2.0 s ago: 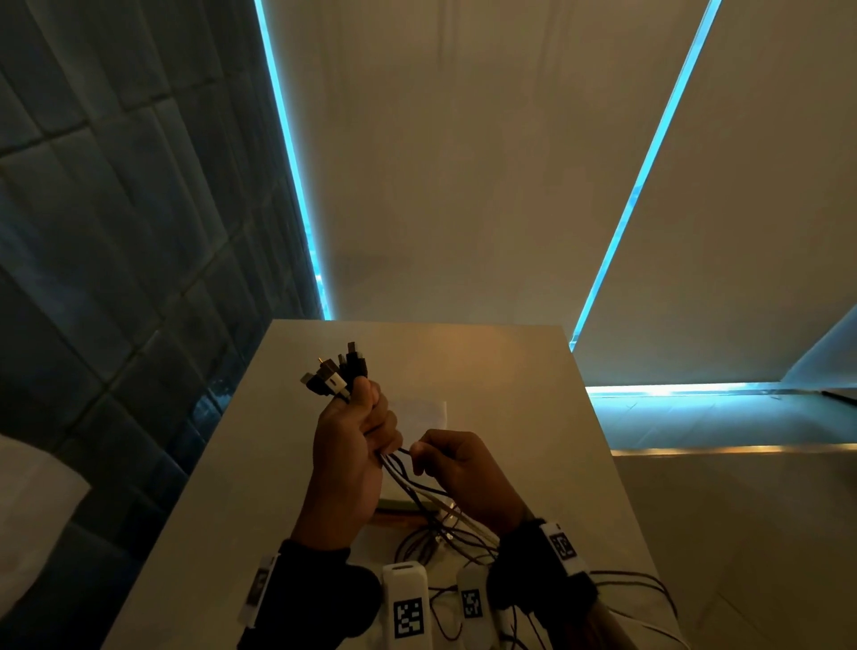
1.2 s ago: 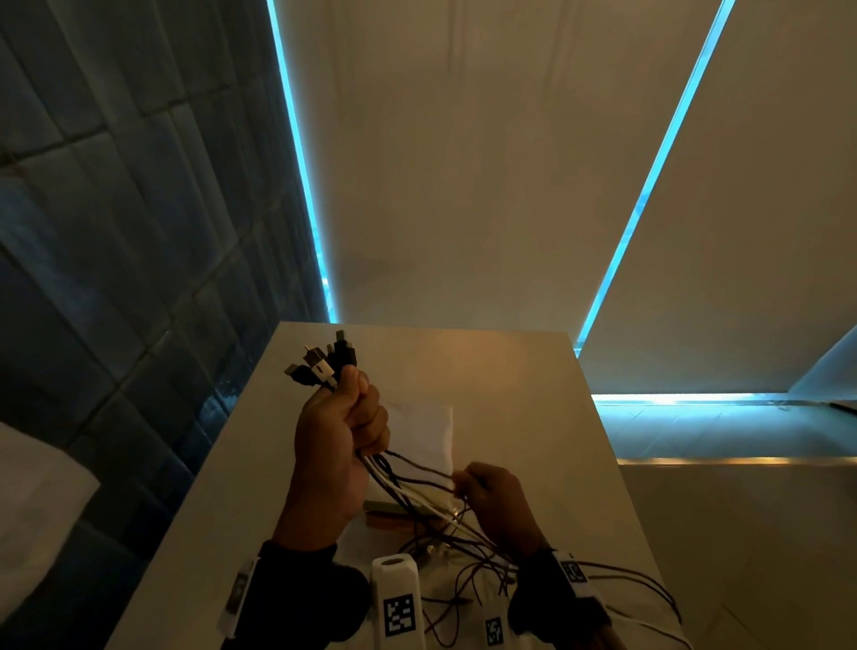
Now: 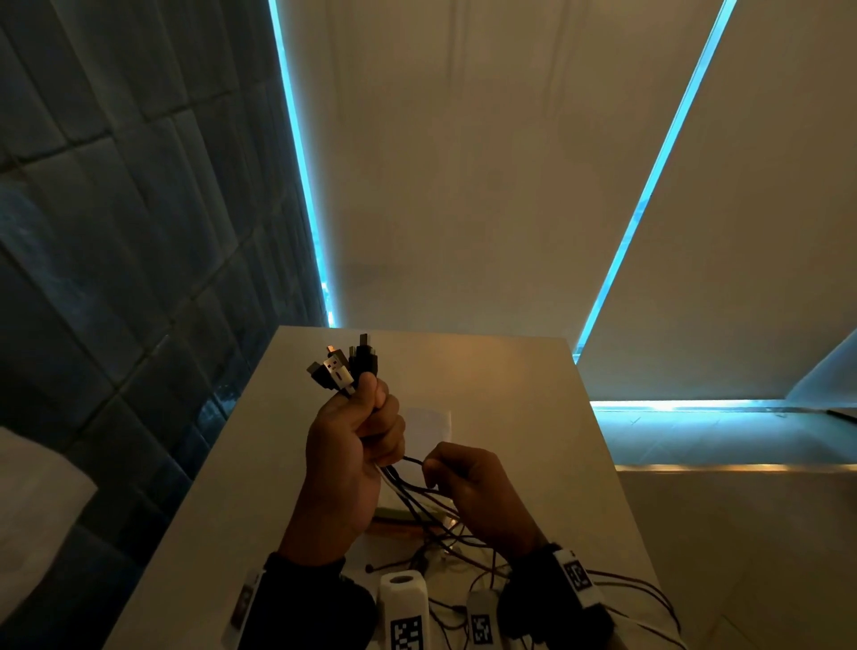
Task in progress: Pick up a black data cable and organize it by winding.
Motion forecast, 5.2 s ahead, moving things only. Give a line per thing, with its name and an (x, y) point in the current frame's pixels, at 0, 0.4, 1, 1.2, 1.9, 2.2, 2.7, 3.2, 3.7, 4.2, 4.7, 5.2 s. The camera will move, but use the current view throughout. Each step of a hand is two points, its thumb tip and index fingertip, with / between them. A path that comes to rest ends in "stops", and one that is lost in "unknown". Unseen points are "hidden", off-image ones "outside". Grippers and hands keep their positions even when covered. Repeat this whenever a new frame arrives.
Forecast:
bundle of data cables: (386, 469) (381, 472) (373, 464) (376, 464) (381, 460) (381, 460) (372, 462) (375, 464) (381, 464) (372, 467) (358, 466) (367, 471)
left hand: (370, 377)/(378, 408) (363, 378)/(372, 407) (355, 369)/(367, 398) (367, 376)/(387, 396) (360, 371)/(370, 399) (361, 370)/(372, 396) (354, 374)/(359, 402) (361, 385)/(382, 401) (360, 379)/(369, 407) (351, 375)/(360, 405) (346, 373)/(348, 407) (363, 396)/(384, 419)
right hand: (426, 462)/(428, 485) (438, 479)/(444, 502) (462, 422)/(460, 443) (439, 414)/(436, 436) (423, 458)/(425, 481) (431, 472)/(433, 493) (448, 471)/(446, 491) (410, 421)/(406, 442) (415, 451)/(418, 476) (428, 476)/(432, 499) (443, 456)/(441, 477) (409, 413)/(400, 437)

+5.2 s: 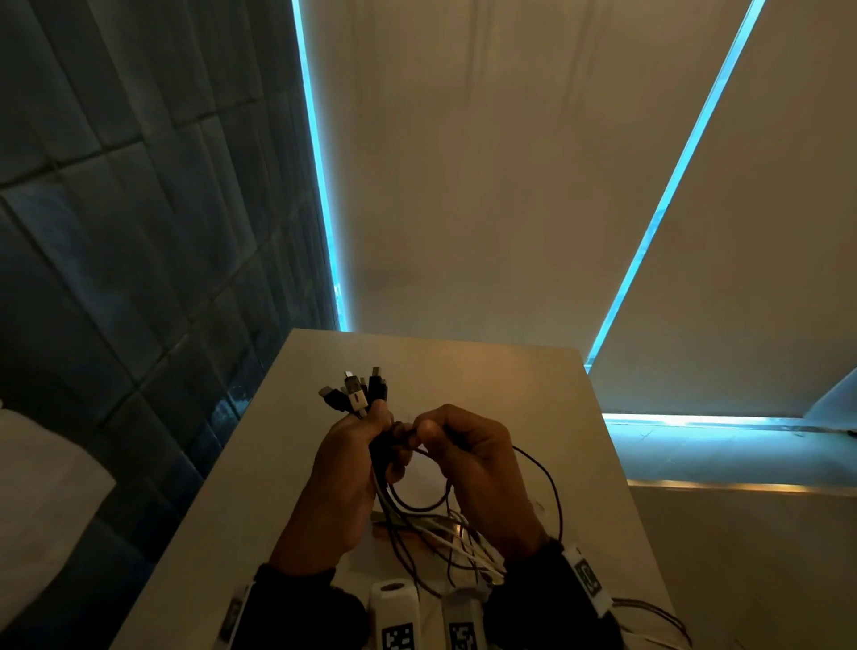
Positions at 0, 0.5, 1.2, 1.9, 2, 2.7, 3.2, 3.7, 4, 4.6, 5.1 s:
bundle of data cables: (382, 476) (385, 455) (372, 452) (373, 461) (374, 462) (369, 464) (361, 464) (365, 466) (373, 462) (364, 459) (364, 458)
left hand: (379, 401)/(399, 424) (345, 375)/(355, 402) (329, 373)/(336, 406) (361, 389)/(380, 401) (361, 389)/(381, 404) (349, 390)/(356, 415) (341, 384)/(346, 409) (362, 391)/(361, 421) (355, 386)/(377, 396) (346, 382)/(352, 406) (346, 383)/(349, 408)
right hand: (424, 419)/(415, 443) (417, 457)/(418, 480) (440, 466)/(444, 494) (438, 395)/(431, 414) (419, 406)/(413, 428) (424, 455)/(425, 482) (458, 479)/(457, 504) (435, 404)/(432, 434) (394, 432)/(417, 462) (426, 439)/(437, 479) (441, 467)/(447, 500)

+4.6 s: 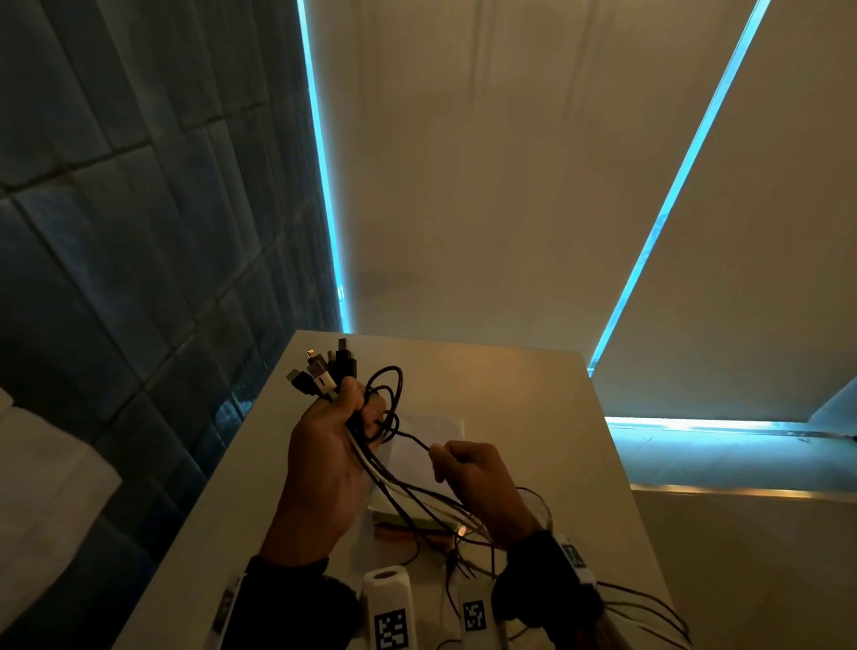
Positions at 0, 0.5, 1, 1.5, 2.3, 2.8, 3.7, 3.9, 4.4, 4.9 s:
left hand: (351, 382)/(356, 405) (351, 383)/(354, 408) (358, 393)/(361, 414) (366, 393)/(388, 402) (362, 390)/(362, 409) (347, 387)/(346, 403) (366, 395)/(390, 398) (376, 395)/(398, 405) (365, 391)/(378, 400) unknown
right hand: (429, 440)/(440, 480) (444, 468)/(449, 501) (466, 414)/(457, 430) (401, 441)/(392, 460) (444, 456)/(448, 483) (460, 479)/(462, 504) (395, 445)/(386, 463) (396, 454)/(390, 478) (495, 467)/(514, 502) unknown

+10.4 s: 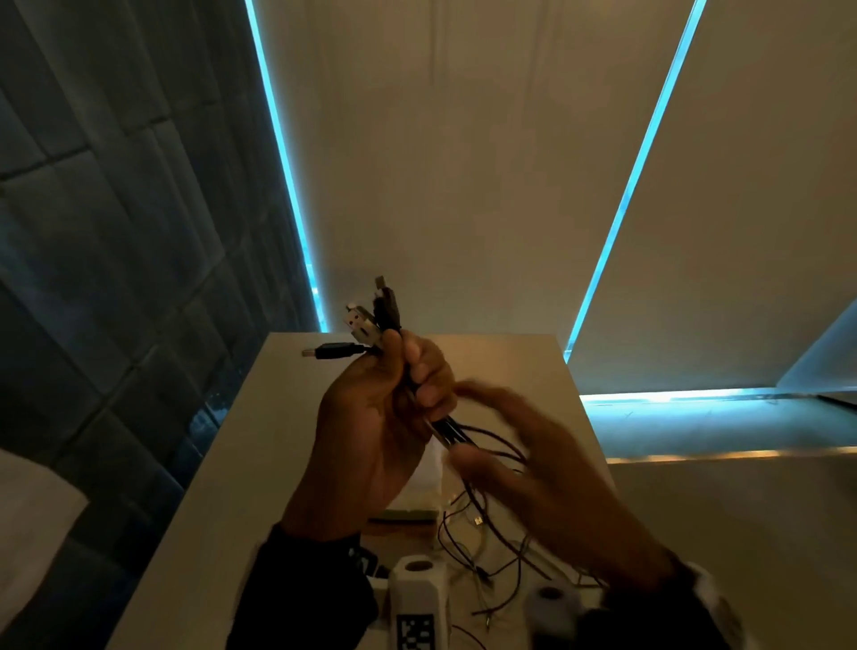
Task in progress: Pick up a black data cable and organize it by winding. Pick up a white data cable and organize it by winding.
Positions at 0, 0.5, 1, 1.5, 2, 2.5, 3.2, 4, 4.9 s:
bundle of data cables: (442, 429) (398, 443) (342, 448) (320, 451) (338, 445) (395, 461) (396, 453) (382, 443) (346, 448)
white data cable: hidden hidden (526, 551) (481, 520) (493, 478) (426, 390) (405, 408) (412, 448) (399, 472)
left hand: (394, 334)/(414, 362) (345, 345)/(357, 374) (303, 335)/(307, 362) (273, 345)/(282, 377) (297, 350)/(308, 379) (416, 371)/(428, 384) (396, 366)/(408, 398) (354, 356)/(357, 387) (304, 348)/(314, 379)

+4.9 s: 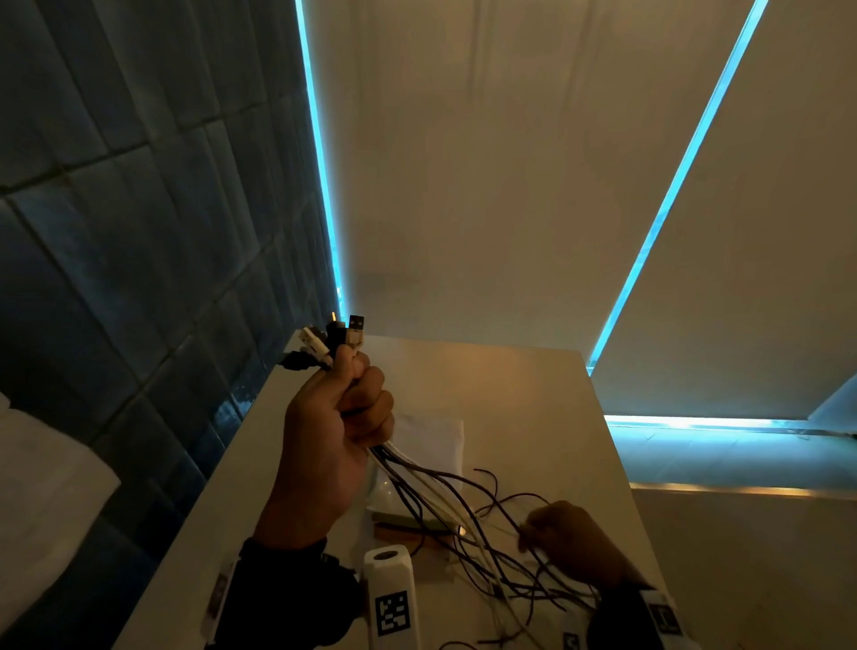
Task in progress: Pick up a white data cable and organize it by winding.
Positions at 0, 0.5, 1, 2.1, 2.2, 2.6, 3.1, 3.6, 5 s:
bundle of data cables: (382, 453) (408, 458) hidden (355, 494) (361, 493) (406, 494) (399, 455) (388, 469) (399, 464)
white data cable: (435, 482) (442, 478) hidden (411, 534) (417, 533) (439, 526) (434, 495) (424, 508) (433, 508)
thin black data cable: (493, 579) (493, 579) (493, 579) (449, 530) (445, 526) (439, 413) (431, 433) (436, 483) (432, 459)
right hand: (507, 515)/(512, 545) (462, 504)/(483, 535) unknown

